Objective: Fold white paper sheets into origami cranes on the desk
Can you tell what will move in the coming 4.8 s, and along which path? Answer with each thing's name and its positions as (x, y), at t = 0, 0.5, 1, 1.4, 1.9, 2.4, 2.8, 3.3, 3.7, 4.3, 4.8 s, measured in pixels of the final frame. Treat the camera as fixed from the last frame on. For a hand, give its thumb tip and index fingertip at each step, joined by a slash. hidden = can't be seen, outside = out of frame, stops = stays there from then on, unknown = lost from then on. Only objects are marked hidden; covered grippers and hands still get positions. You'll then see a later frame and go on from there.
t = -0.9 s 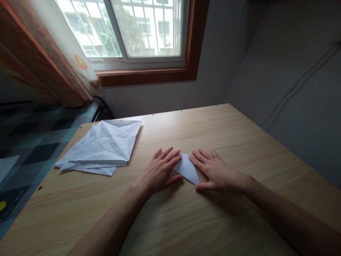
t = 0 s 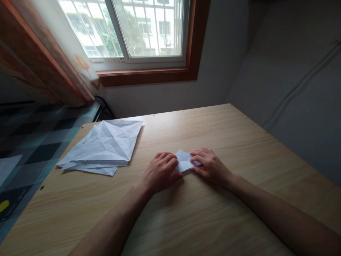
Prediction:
white folded origami paper: (184, 161) (183, 161) (183, 164) (185, 172) (183, 169) (186, 171) (186, 169) (185, 164) stops
left hand: (183, 174)/(176, 168) (176, 170)/(177, 168) (179, 169)/(178, 169) (177, 168)/(178, 172) (176, 163)/(171, 163) (182, 169)/(173, 159) (177, 164)/(177, 166) (172, 163)/(177, 164) (178, 165)/(176, 164) (176, 163)/(175, 161) (173, 171)/(180, 168)
right hand: (192, 168)/(191, 164) (194, 167)/(191, 165) (191, 176)/(184, 175) (194, 165)/(191, 167) (190, 164)/(192, 160) (192, 166)/(194, 166) (196, 160)/(192, 153) (197, 162)/(194, 167) (192, 161)/(190, 152) (193, 160)/(191, 157) (192, 167)/(187, 167)

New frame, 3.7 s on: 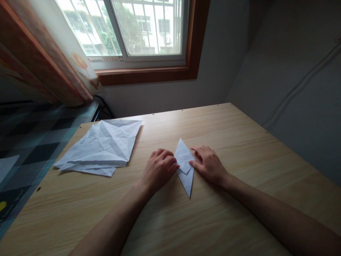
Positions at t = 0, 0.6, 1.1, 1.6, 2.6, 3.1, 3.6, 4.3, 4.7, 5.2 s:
left hand: (178, 165)/(176, 164) (175, 163)/(174, 162) (172, 171)/(179, 168) (178, 174)/(183, 167) (181, 171)/(183, 155) (182, 174)/(184, 155) (182, 176)/(183, 165) (177, 167)/(181, 165) (175, 171)/(184, 167) (179, 172)/(185, 165)
right hand: (192, 161)/(190, 151) (193, 160)/(191, 157) (192, 168)/(187, 167) (192, 175)/(183, 165) (186, 173)/(184, 155) (186, 179)/(192, 154) (192, 169)/(191, 172) (188, 162)/(190, 164) (191, 167)/(183, 164) (195, 162)/(190, 163)

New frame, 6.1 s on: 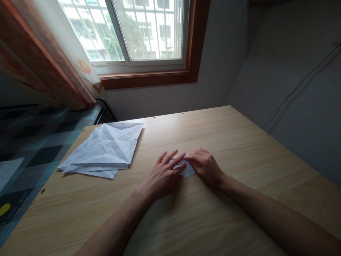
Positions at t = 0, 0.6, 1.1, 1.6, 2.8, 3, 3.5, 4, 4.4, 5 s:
white folded origami paper: (186, 166) (186, 165) (187, 165) (187, 167) (187, 167) (183, 159) (183, 163) stops
left hand: (179, 176)/(186, 167) (181, 174)/(187, 170) (180, 174)/(184, 171) (182, 174)/(184, 173) (181, 173)/(184, 171) (180, 173)/(182, 171) (185, 180)/(182, 174) (181, 176)/(177, 179) (181, 175)/(175, 178) (179, 171)/(180, 173)
right hand: (190, 160)/(184, 161) (191, 168)/(184, 166) (195, 167)/(192, 165) (194, 163)/(191, 158) (190, 169)/(190, 169) (191, 161)/(190, 164) (188, 168)/(189, 173) (188, 179)/(185, 175) (190, 172)/(192, 175) (188, 169)/(191, 169)

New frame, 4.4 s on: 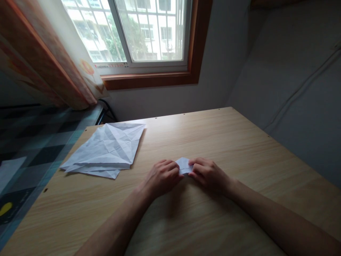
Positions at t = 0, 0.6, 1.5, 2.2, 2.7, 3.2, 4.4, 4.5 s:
left hand: (183, 175)/(176, 179) (180, 172)/(181, 174) (176, 175)/(186, 174) (178, 176)/(187, 173) (177, 176)/(187, 173) (178, 175)/(187, 173) stops
right hand: (191, 173)/(194, 176) (190, 170)/(192, 170) (194, 169)/(191, 172) (191, 164)/(183, 157) (191, 164)/(185, 157) (194, 164)/(188, 160) (187, 164)/(190, 167) (187, 165)/(187, 163)

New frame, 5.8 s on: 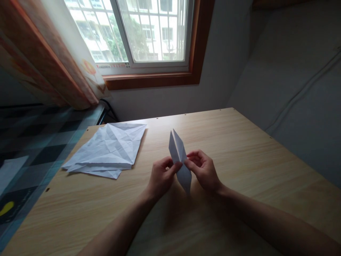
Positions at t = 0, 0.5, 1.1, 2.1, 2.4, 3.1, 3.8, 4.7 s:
white folded origami paper: (181, 161) (178, 161) (178, 159) (176, 156) (177, 157) (176, 157) (168, 153) (174, 160)
left hand: (183, 164)/(182, 167) (179, 160)/(179, 162) (179, 160)/(173, 163) (179, 162)/(180, 164) (180, 163)/(179, 160) (178, 164)/(176, 158) (171, 155)/(168, 150) (176, 157)/(177, 158)
right hand: (184, 162)/(188, 158) (177, 158)/(180, 160) (181, 158)/(186, 159) (180, 166)/(181, 163) (178, 167)/(180, 160) (180, 161)/(182, 157) (177, 164)/(182, 158) (175, 165)/(179, 154)

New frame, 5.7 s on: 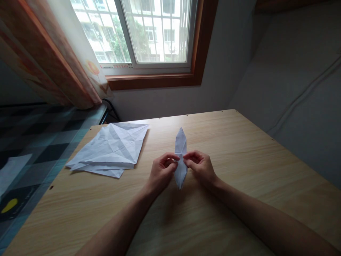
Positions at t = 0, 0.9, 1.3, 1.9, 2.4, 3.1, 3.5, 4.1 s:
white folded origami paper: (181, 158) (180, 161) (179, 151) (179, 155) (180, 151) (178, 150) (181, 151) (180, 152)
left hand: (178, 164)/(178, 161) (179, 162)/(180, 160) (177, 162)/(181, 161) (177, 162)/(177, 154) (183, 164)/(180, 162) (181, 162)/(181, 161) (178, 160)/(177, 159) (178, 161)/(172, 154)
right hand: (185, 160)/(185, 158) (186, 161)/(182, 160) (187, 163)/(184, 162) (182, 162)/(186, 152) (183, 161)/(186, 161) (180, 169)/(182, 162) (182, 162)/(187, 159) (184, 160)/(188, 153)

